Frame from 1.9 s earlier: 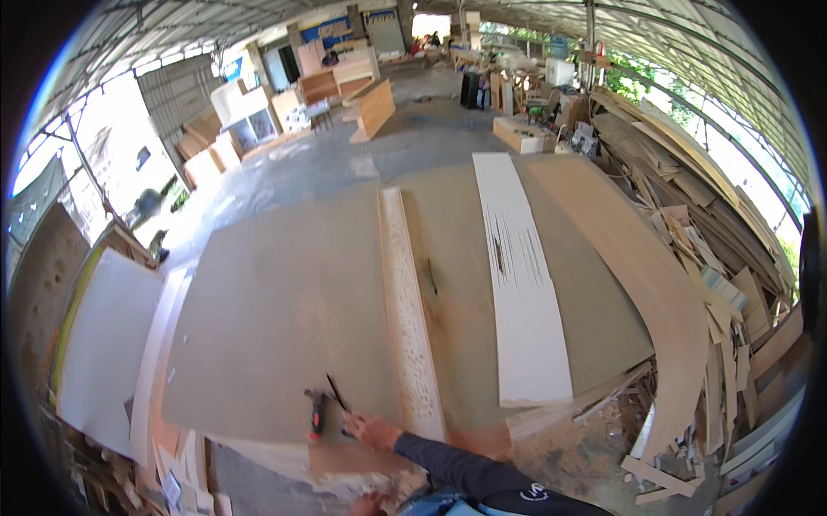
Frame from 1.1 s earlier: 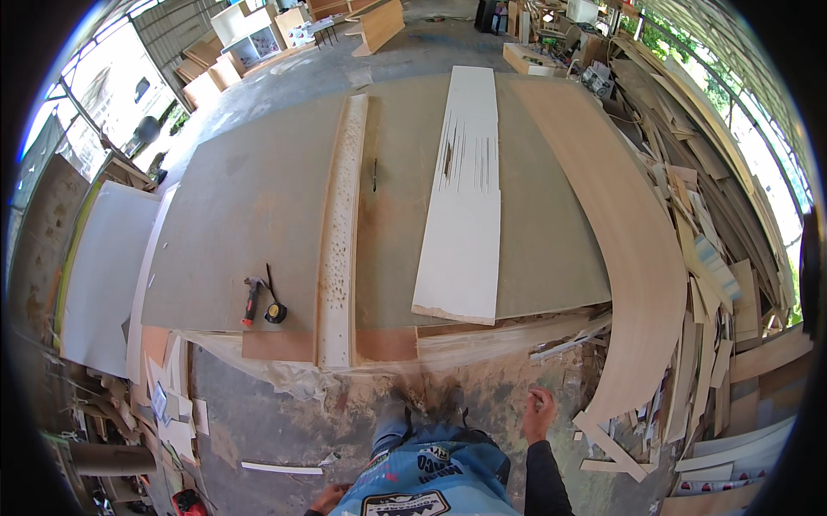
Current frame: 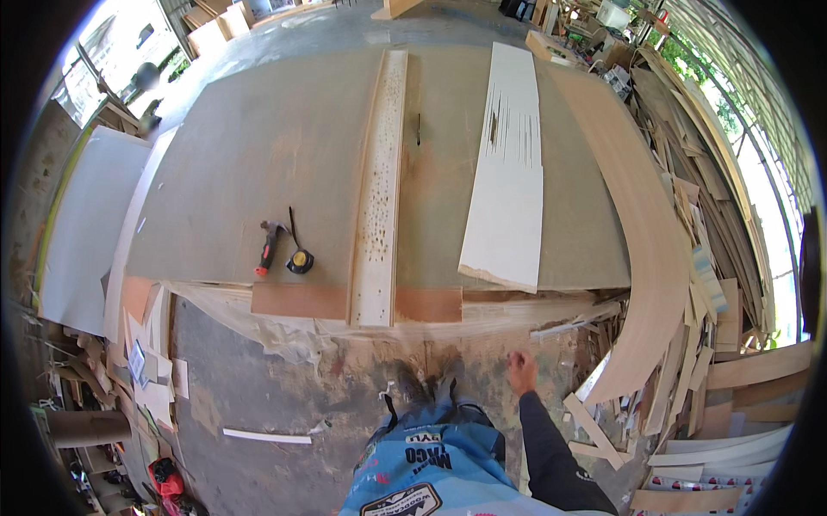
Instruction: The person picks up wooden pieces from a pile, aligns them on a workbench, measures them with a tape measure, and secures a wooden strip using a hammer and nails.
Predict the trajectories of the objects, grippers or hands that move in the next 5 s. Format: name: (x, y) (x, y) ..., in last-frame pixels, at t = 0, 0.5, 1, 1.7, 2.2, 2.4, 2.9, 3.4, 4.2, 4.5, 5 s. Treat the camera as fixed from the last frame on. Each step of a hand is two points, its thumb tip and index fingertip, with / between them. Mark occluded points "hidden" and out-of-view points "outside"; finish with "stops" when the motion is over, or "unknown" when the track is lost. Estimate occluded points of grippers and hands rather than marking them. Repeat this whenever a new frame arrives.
white laminate strip with dark slits: (509, 157) (509, 157) (509, 157) (509, 157) (509, 157) (509, 157) (509, 157) (529, 154) (494, 161) (456, 162) (431, 166)
left hand: (356, 484)/(361, 482) (393, 317)/(394, 309) (455, 260)/(430, 249) (454, 263)/(426, 255) (461, 267)/(435, 256) (462, 268)/(436, 256) (473, 267)/(442, 253) (499, 281)/(481, 273) (435, 311)/(431, 308) (412, 324)/(408, 320) (391, 326)/(387, 326)
right hand: (514, 353)/(512, 357) (536, 261)/(544, 257) (594, 328)/(591, 327) (611, 316)/(608, 322) (608, 314)/(604, 318) (601, 313)/(596, 317) (548, 311)/(545, 311) (528, 250)/(562, 239) (516, 235)/(522, 222) (490, 232)/(494, 219) (463, 231)/(470, 216)

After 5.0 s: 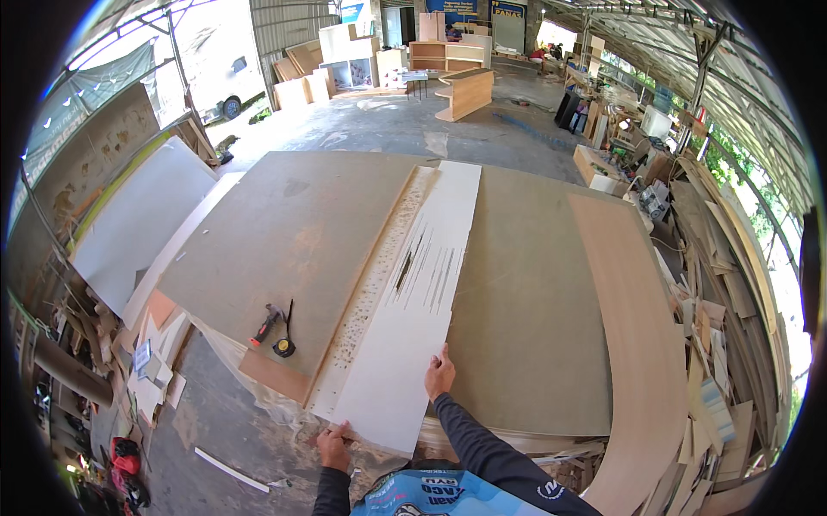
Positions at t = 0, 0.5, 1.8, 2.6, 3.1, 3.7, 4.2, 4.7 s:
wide wood-grain laminate sheet: (640, 335) (640, 335) (640, 335) (639, 389) (610, 411) (602, 429) (595, 452) outside
left hand: (345, 422)/(343, 421) (353, 427)/(354, 432) (521, 432)/(517, 437) (570, 484)/(574, 481) (558, 449)/(558, 448) (502, 514)/(507, 507) outside outside
right hand: (437, 358)/(448, 346) (436, 362)/(447, 348) (585, 461)/(601, 445) (587, 449)/(596, 440) (622, 511)/(629, 507) (625, 510)/(628, 512) outside outside

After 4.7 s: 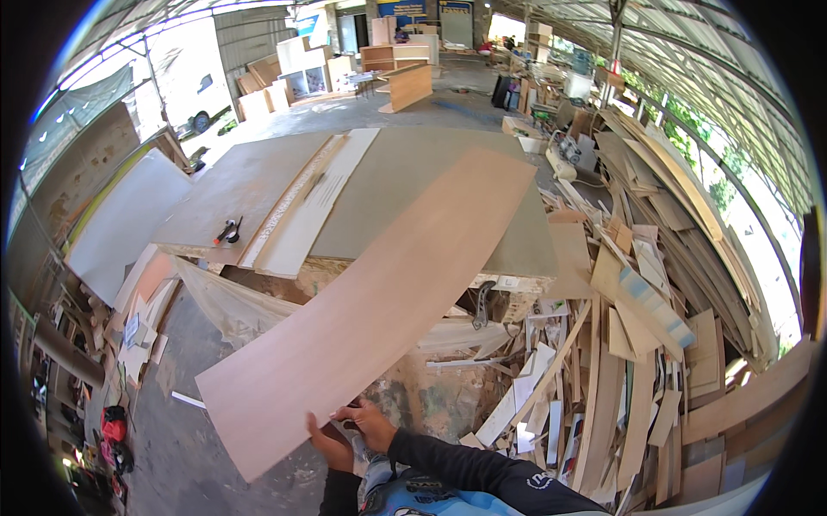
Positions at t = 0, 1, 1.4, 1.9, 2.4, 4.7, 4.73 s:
wide wood-grain laminate sheet: (381, 303) (287, 322) (270, 289) (268, 333) (261, 321) (285, 277) (285, 276)
left hand: (315, 414)/(317, 401) (165, 457)/(158, 456) (170, 447)/(166, 449) (169, 449)/(167, 452) (173, 466)/(171, 468) (206, 504)/(208, 507) (206, 504)/(208, 507)
right hand: (338, 412)/(335, 405) (410, 296)/(406, 291) (345, 324)/(341, 318) (430, 305)/(426, 302) (399, 258)/(413, 247) (368, 245)/(382, 235) (368, 245)/(382, 235)

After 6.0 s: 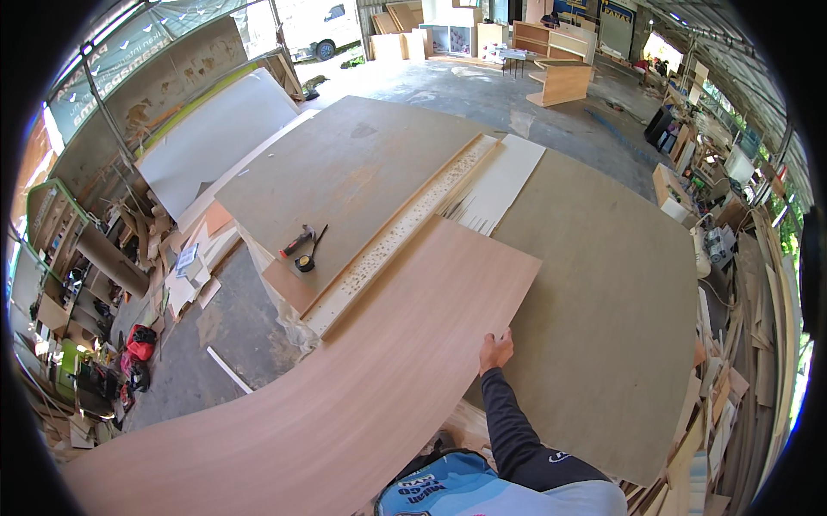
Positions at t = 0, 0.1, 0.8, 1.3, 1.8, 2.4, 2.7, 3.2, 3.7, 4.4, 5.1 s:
wide wood-grain laminate sheet: (355, 400) (357, 400) (358, 396) (352, 395) (337, 405) (359, 392) (358, 391) (363, 378) (385, 360) (393, 355) (397, 356)
right hand: (489, 335)/(508, 328) (491, 335)/(507, 329) (497, 327)/(512, 322) (503, 324)/(513, 325) (507, 313)/(511, 325) (505, 315)/(505, 324) (511, 322)/(517, 334) (455, 272)/(464, 252) (462, 256)/(470, 237) (462, 269)/(468, 250) (454, 284)/(460, 265)

